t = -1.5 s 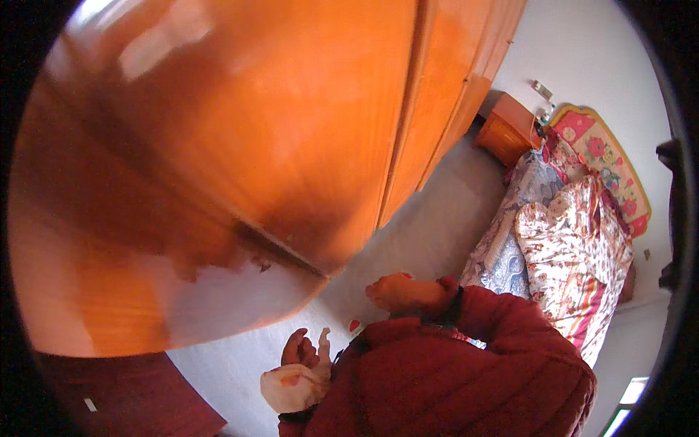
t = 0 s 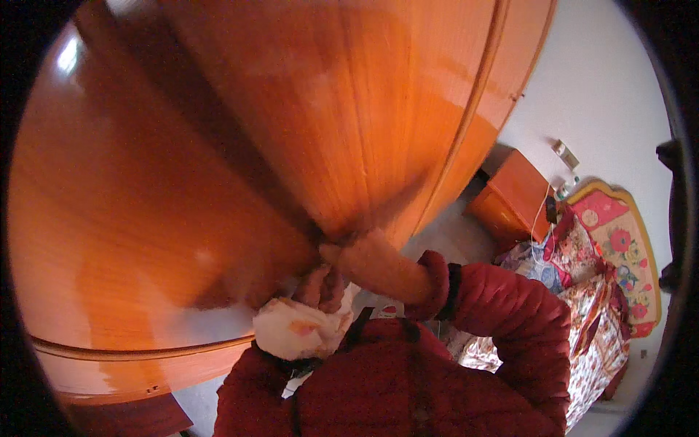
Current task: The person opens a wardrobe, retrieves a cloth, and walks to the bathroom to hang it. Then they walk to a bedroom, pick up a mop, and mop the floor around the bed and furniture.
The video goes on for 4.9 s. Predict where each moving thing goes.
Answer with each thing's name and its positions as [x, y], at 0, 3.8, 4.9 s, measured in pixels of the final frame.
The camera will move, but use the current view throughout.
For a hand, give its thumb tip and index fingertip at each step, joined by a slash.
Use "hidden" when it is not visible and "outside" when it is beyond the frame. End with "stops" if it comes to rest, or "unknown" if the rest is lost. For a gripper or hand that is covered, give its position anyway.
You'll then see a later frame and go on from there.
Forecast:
white cloth with orange pattern: [300, 328] outside outside
orange wooden wardrobe door: [142, 208] [196, 415] [183, 395]
orange wooden wardrobe door: [355, 104] [516, 200] [528, 151]
left hand: [325, 261]/[338, 278] outside/[291, 434] [323, 421]/[323, 423]
right hand: [342, 261]/[340, 252] [515, 255]/[513, 251] [505, 267]/[503, 254]

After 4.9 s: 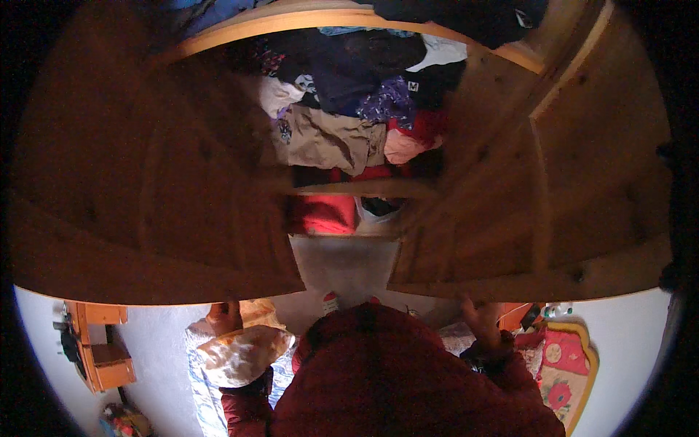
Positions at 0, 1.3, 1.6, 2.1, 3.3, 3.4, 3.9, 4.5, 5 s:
white cloth with orange pattern: [242, 355] [265, 287] [269, 257] [266, 234] [156, 304] [153, 307] [118, 338] [105, 311] [92, 296]
orange wooden wardrobe door: [153, 186] [210, 41] [242, 83] [275, 136] [128, 185] [128, 185] [128, 185] hidden hidden
orange wooden wardrobe door: [541, 208] [568, 65] [502, 81] [435, 130] [130, 222] [130, 222] hidden hidden hidden
left hand: [231, 294]/[229, 297] [304, 239]/[304, 234] [307, 203]/[301, 182] [307, 187]/[307, 175] [200, 313]/[204, 308] [174, 309]/[176, 300] [119, 329]/[123, 321] [105, 309]/[105, 313] [98, 303]/[93, 304]
right hand: [461, 297]/[468, 287] [400, 260]/[417, 241] [377, 202]/[390, 186] [384, 164]/[396, 160] [148, 298]/[155, 303] [145, 328]/[150, 327] [103, 326]/[106, 325] [93, 292]/[100, 295] [84, 256]/[84, 255]

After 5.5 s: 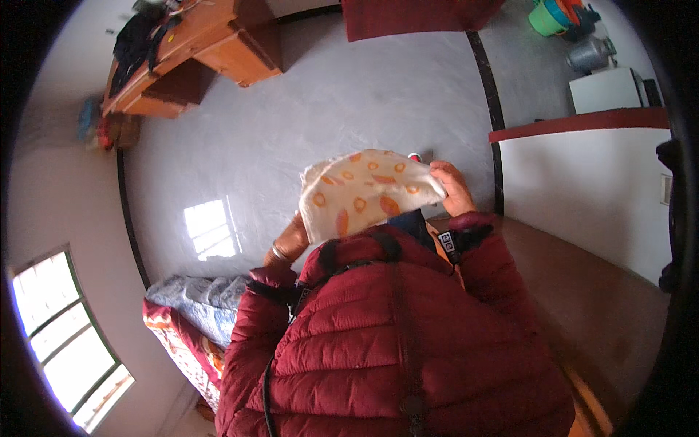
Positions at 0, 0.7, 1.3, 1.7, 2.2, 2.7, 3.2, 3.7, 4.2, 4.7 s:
white cloth with orange pattern: [363, 193] [475, 53] outside outside [594, 38] [625, 76] [638, 132] [649, 191] [639, 232] [630, 250]
left hand: [327, 227]/[322, 198] [420, 45]/[421, 47] outside outside [587, 37]/[588, 40] [611, 67]/[611, 74] [629, 108]/[623, 109] [644, 169]/[639, 173] [644, 215]/[638, 220] [643, 244]/[640, 252]
right hand: [433, 174]/[431, 165] [518, 68]/[508, 59] outside outside [600, 40]/[597, 36] [631, 73]/[632, 75] [648, 141]/[646, 144] [656, 201]/[654, 200] [639, 239]/[635, 242] [621, 249]/[616, 250]

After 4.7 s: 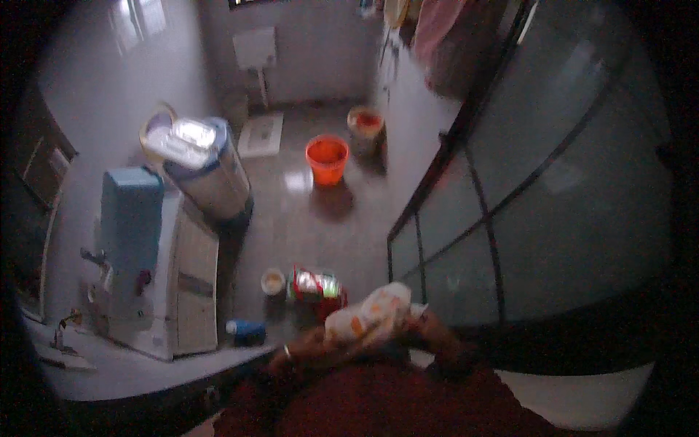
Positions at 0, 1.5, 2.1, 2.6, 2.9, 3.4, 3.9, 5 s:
white cloth with orange pattern: [369, 317] [373, 176] [343, 113] [371, 104] [367, 91] [363, 66] [370, 68] [395, 0]
left hand: [346, 340]/[352, 319] [367, 180]/[369, 182] [344, 119]/[348, 121] [369, 105]/[375, 112] [361, 90]/[367, 96] [353, 68]/[362, 72] [350, 62]/[360, 68] [352, 55]/[360, 59]
right hand: [405, 316]/[400, 312] [412, 233]/[413, 235] [379, 157]/[380, 158] [395, 150]/[396, 150] [382, 131]/[385, 131] [375, 95]/[393, 88] [389, 73]/[390, 74] outside

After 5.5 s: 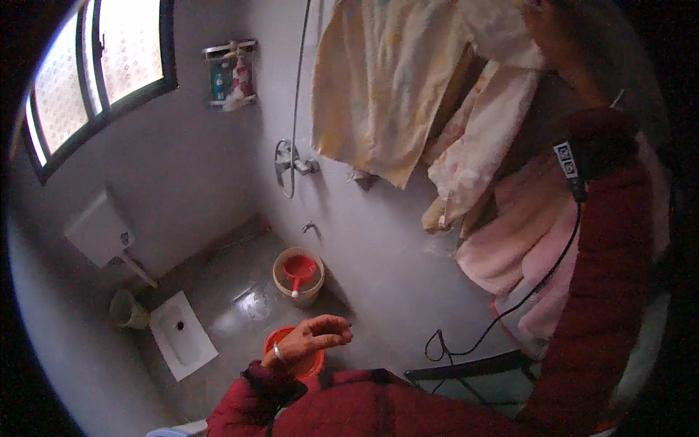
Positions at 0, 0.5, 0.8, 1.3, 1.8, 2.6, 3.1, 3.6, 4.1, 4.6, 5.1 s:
white cloth with orange pattern: [491, 109] [499, 161] [492, 139] [467, 157] hidden hidden hidden hidden hidden hidden hidden
left hand: [337, 339]/[345, 325] [336, 337]/[342, 327] [323, 336]/[326, 329] [316, 336]/[321, 332] [326, 342]/[330, 338] [350, 387]/[356, 385] [393, 375]/[401, 376] [415, 370]/[420, 368] outside unknown
right hand: [524, 55]/[518, 46] [560, 102]/[556, 92] [562, 109]/[560, 99] [564, 125]/[562, 114] [555, 223]/[555, 203] outside outside outside outside unknown

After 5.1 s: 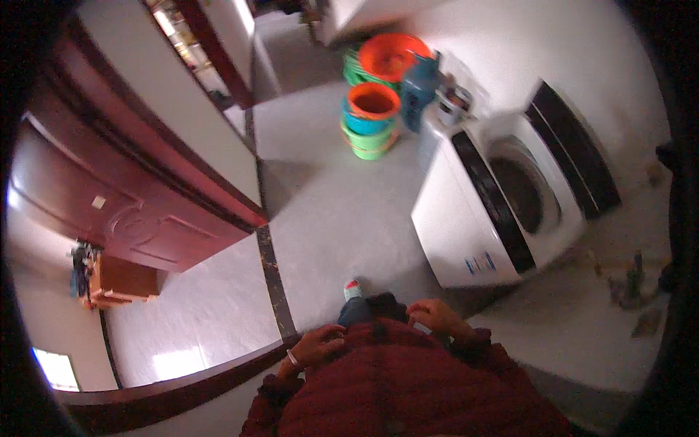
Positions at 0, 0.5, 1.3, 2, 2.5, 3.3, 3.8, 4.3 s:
left hand: [341, 342]/[343, 330] [294, 228]/[297, 223] [277, 122]/[277, 124] [247, 84]/[247, 86] [250, 59]/[251, 62] [241, 45]/[242, 47] [251, 37]/[251, 39] [253, 21]/[254, 25]
right hand: [414, 316]/[410, 313] [365, 209]/[364, 211] [309, 101]/[308, 105] [282, 64]/[281, 68] [273, 40]/[274, 43] [261, 34]/[261, 35] [270, 27]/[270, 29] [263, 17]/[263, 20]

